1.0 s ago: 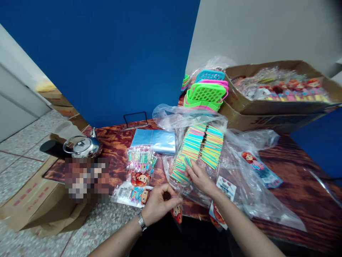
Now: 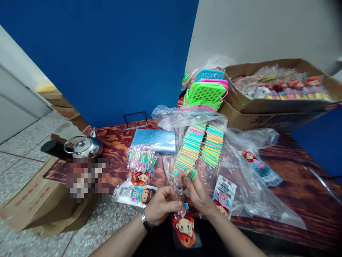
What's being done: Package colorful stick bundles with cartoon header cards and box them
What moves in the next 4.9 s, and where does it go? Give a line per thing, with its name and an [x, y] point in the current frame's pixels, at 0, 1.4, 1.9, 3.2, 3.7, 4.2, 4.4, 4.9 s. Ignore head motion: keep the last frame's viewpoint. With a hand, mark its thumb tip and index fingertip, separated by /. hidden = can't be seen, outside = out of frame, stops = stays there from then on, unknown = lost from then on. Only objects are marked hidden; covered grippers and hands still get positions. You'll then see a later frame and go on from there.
clear bag with red-haired cartoon girl: [183, 218] [163, 191] [151, 178] [156, 184] [172, 195] [182, 184] stops
small bundle of colorful sticks: [190, 175] [186, 176] [177, 165] [175, 166] [192, 178] [200, 177] [200, 177] [187, 181]
left hand: [183, 205]/[177, 202] [159, 177]/[160, 173] [146, 163]/[149, 161] [150, 171]/[149, 172] [170, 184]/[165, 186] [182, 184]/[179, 187] [179, 183]/[178, 186] [180, 186]/[183, 183]
right hand: [186, 177]/[182, 179] [180, 174]/[176, 178] [170, 163]/[166, 164] [168, 166]/[164, 166] [187, 178]/[182, 179] [209, 185]/[204, 182] [211, 185]/[210, 184] [196, 180]/[187, 163]

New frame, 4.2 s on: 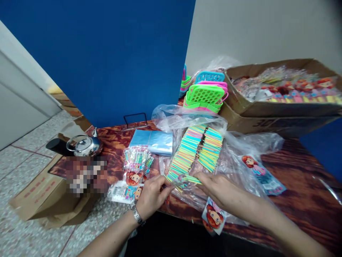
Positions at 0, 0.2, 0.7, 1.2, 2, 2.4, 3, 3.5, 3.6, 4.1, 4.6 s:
clear bag with red-haired cartoon girl: [174, 186] [173, 185] [176, 184] [169, 186] [139, 169] [142, 168] [139, 167] stops
clear bag with red-haired cartoon girl: [216, 212] [216, 212] [216, 212] [216, 212] [216, 212] [217, 201] [186, 206] [178, 222] [178, 222] [177, 218] [175, 205]
small bundle of colorful sticks: [191, 180] [191, 180] [178, 183] [171, 183] [144, 162] [145, 161] [140, 158] stops
left hand: [172, 186]/[170, 189] [170, 185]/[169, 188] [171, 188]/[174, 185] [170, 188]/[169, 185] [141, 157]/[139, 147] [147, 158]/[141, 145] [187, 201]/[185, 204] [179, 213]/[173, 215] [180, 213]/[173, 215] [178, 208]/[173, 212] [174, 195]/[170, 198]
right hand: [198, 188]/[194, 185] [200, 189]/[199, 187] [183, 183]/[176, 165] [177, 179]/[168, 169] [222, 188]/[222, 183] [229, 183]/[226, 179] [197, 194]/[193, 192] [178, 183]/[180, 180] [179, 182]/[180, 181] [181, 179]/[178, 181] [185, 172]/[186, 180]

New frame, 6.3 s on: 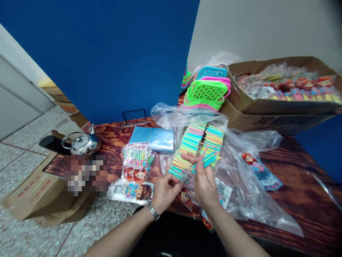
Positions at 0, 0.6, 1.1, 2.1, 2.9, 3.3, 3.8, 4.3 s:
clear bag with red-haired cartoon girl: [185, 191] [185, 188] [182, 183] [178, 181] [141, 165] [141, 163] [137, 165] [137, 165]
clear bag with red-haired cartoon girl: [221, 196] [221, 196] [221, 196] [221, 196] [221, 196] [216, 201] [225, 200] [175, 210]
small bundle of colorful sticks: [206, 161] [200, 167] [202, 164] [180, 174] [144, 157] [143, 155] [139, 155] [139, 155]
left hand: [182, 182]/[180, 186] [182, 181]/[180, 186] [177, 180]/[179, 182] [174, 177]/[181, 176] [142, 159]/[139, 153] [142, 154]/[133, 143] [205, 190]/[205, 179] [181, 203]/[176, 203]
right hand: [199, 163]/[188, 157] [194, 169]/[190, 155] [197, 164]/[189, 159] [189, 176]/[184, 169] [205, 176]/[201, 167] [220, 183]/[220, 180] [224, 179]/[218, 177] [194, 182]/[188, 180]

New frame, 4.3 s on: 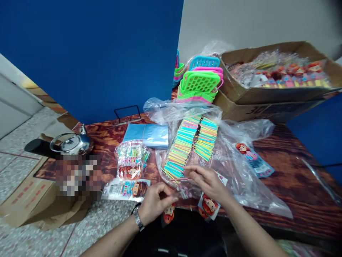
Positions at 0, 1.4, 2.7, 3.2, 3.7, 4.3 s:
clear bag with red-haired cartoon girl: [170, 206] [172, 216] [173, 218] [167, 200] [166, 190] [171, 185]
small bundle of colorful sticks: hidden hidden hidden [175, 164] [184, 158] [204, 154]
left hand: [178, 197]/[172, 198] [180, 213]/[175, 214] [180, 213]/[176, 214] [172, 191]/[169, 193] [168, 179]/[164, 182] [174, 180]/[170, 183]
right hand: [189, 176]/[183, 175] [171, 169]/[172, 170] [177, 172]/[175, 173] [175, 170]/[176, 174] [180, 162]/[177, 165] [198, 156]/[189, 154]

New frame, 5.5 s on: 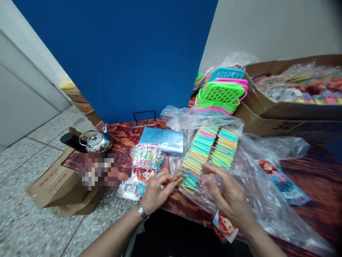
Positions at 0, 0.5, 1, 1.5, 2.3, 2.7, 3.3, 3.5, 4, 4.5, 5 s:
clear bag with red-haired cartoon girl: [177, 180] [149, 164] [153, 167] [154, 168] [147, 166] stops
clear bag with red-haired cartoon girl: [227, 218] [227, 218] [227, 218] [239, 208] [219, 199] [174, 181] [169, 181] [170, 183] [171, 182] [171, 183] [173, 185]
small bundle of colorful sticks: [180, 177] [149, 156] [153, 158] [152, 159] [146, 160] stops
left hand: [173, 181]/[175, 180] [145, 158]/[142, 150] [149, 159]/[150, 152] [146, 159]/[147, 152] [199, 189]/[197, 192] [169, 175]/[165, 176] [169, 176]/[164, 179] [170, 178]/[165, 181] stops
right hand: [206, 181]/[202, 168] [233, 194]/[234, 185] [233, 195]/[233, 186] [239, 190]/[237, 191] [211, 180]/[211, 183] [191, 184]/[191, 180] [188, 186]/[187, 186] [189, 188]/[187, 188] [190, 181]/[188, 181] stops

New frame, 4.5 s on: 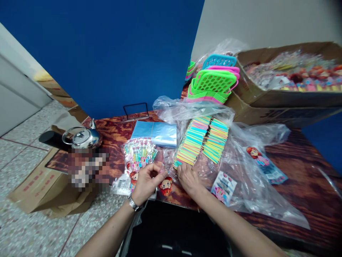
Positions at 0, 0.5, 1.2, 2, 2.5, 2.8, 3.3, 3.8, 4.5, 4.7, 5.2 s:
clear bag with red-haired cartoon girl: [166, 178] [167, 178] [178, 180] [180, 203] [167, 182] [168, 184] [173, 187] [182, 187] [180, 177] stops
small bundle of colorful sticks: hidden [178, 167] [190, 161] [191, 176] [183, 170] [180, 168] [191, 161] [211, 157] [182, 165] [183, 168] [181, 172]
left hand: [166, 172]/[161, 175] [167, 171]/[162, 174] [178, 173]/[173, 174] [181, 189]/[181, 183] [162, 172]/[159, 174] [165, 174]/[161, 176] [172, 177]/[166, 180] [183, 179]/[177, 183] [181, 177]/[182, 176] [179, 178]/[183, 173] [178, 177]/[183, 173]
right hand: [184, 172]/[181, 172] [184, 170]/[181, 171] [186, 165]/[183, 169] [185, 177]/[181, 175] unknown

